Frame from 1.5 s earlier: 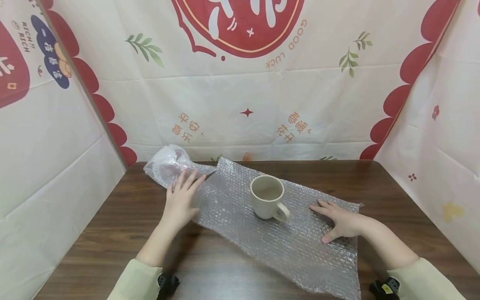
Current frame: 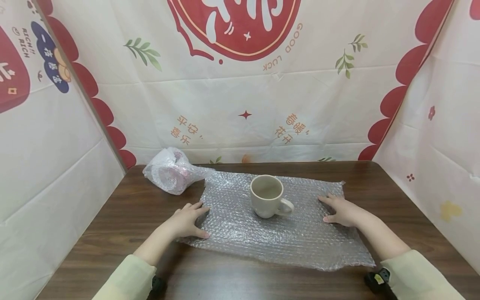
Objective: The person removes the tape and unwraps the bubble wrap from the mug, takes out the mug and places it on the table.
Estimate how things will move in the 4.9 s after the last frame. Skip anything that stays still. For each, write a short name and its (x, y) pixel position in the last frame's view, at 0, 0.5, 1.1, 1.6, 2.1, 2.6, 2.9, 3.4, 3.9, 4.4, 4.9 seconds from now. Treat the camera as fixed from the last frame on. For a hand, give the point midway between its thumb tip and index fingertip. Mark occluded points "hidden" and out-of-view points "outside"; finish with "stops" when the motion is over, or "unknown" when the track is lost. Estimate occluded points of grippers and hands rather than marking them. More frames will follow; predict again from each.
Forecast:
beige mug: (267, 197) (267, 197) (267, 197) (267, 197) (267, 197) (267, 196) (267, 197) (268, 196) (270, 195) (276, 191) (288, 190)
left hand: (217, 222) (219, 222) (228, 204) (244, 191) (256, 192) (265, 192) (266, 192) (267, 193) (270, 192) (276, 189) (289, 188)
right hand: (328, 210) (330, 212) (323, 199) (312, 196) (301, 205) (298, 209) (298, 209) (299, 208) (302, 205) (311, 199) (324, 194)

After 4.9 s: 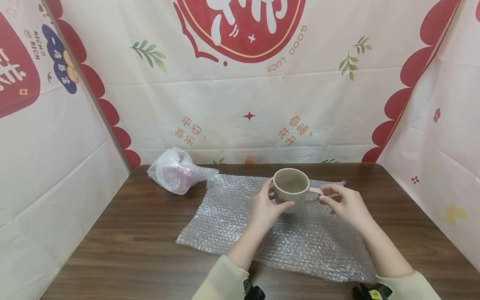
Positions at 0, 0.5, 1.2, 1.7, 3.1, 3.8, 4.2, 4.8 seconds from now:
beige mug: (291, 191) (305, 189) (327, 187) (345, 190) (376, 200) (381, 202) stops
left hand: (292, 189) (305, 189) (328, 187) (344, 190) (372, 203) (378, 205) stops
right hand: (327, 195) (342, 191) (366, 188) (387, 188) (415, 196) (417, 199) (416, 199) (417, 195)

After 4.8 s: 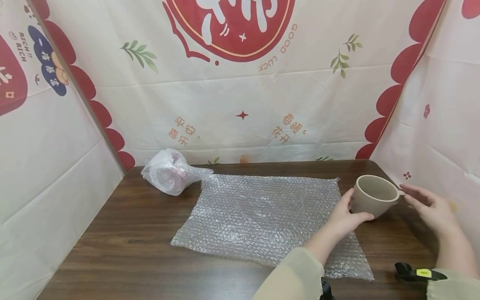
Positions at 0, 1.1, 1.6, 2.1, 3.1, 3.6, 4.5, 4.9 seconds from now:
left hand: (372, 202) (346, 197) (320, 193) (302, 192) (244, 183) (219, 189) (176, 185) (164, 177)
right hand: (408, 191) (413, 177) (402, 175) (389, 176) (336, 180) (305, 183) (262, 188) (246, 188)

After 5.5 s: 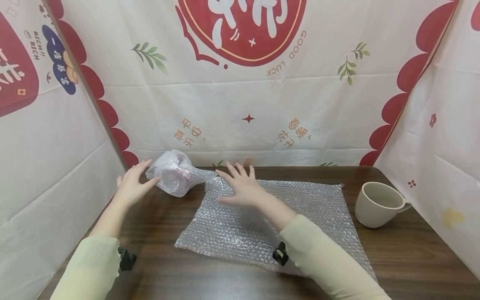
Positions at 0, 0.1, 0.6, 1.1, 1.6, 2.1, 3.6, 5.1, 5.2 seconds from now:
left hand: (163, 168) (163, 168) (163, 163) (166, 163) (168, 166) (167, 167) (171, 168) (177, 161) (179, 162)
right hand: (224, 184) (220, 182) (206, 174) (201, 176) (198, 183) (200, 183) (196, 183) (204, 173) (206, 173)

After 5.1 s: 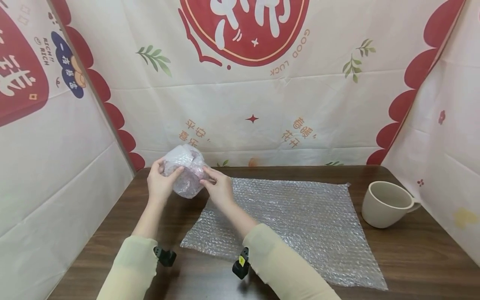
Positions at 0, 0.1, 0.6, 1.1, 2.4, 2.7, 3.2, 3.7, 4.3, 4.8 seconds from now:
bubble-wrapped pink mug: (185, 171) (187, 171) (198, 171) (214, 172) (253, 180) (259, 184) stops
left hand: (182, 162) (184, 162) (195, 164) (210, 166) (247, 178) (253, 181) (259, 183) (259, 185) (256, 185) (255, 183)
right hand: (209, 174) (210, 174) (223, 174) (240, 175) (282, 185) (288, 188) (293, 189) (293, 191) (293, 187) (292, 184)

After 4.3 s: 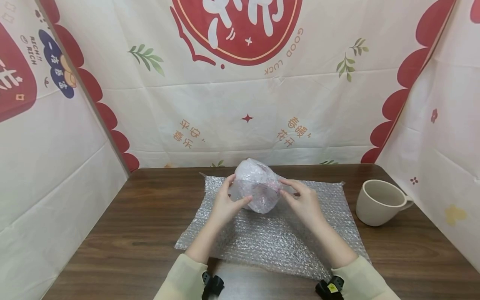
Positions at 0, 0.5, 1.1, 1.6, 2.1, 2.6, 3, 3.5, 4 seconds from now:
right hand: (288, 186) (286, 184) (277, 181) (276, 184) (276, 187) (275, 187) (276, 185) (276, 183) (278, 181)

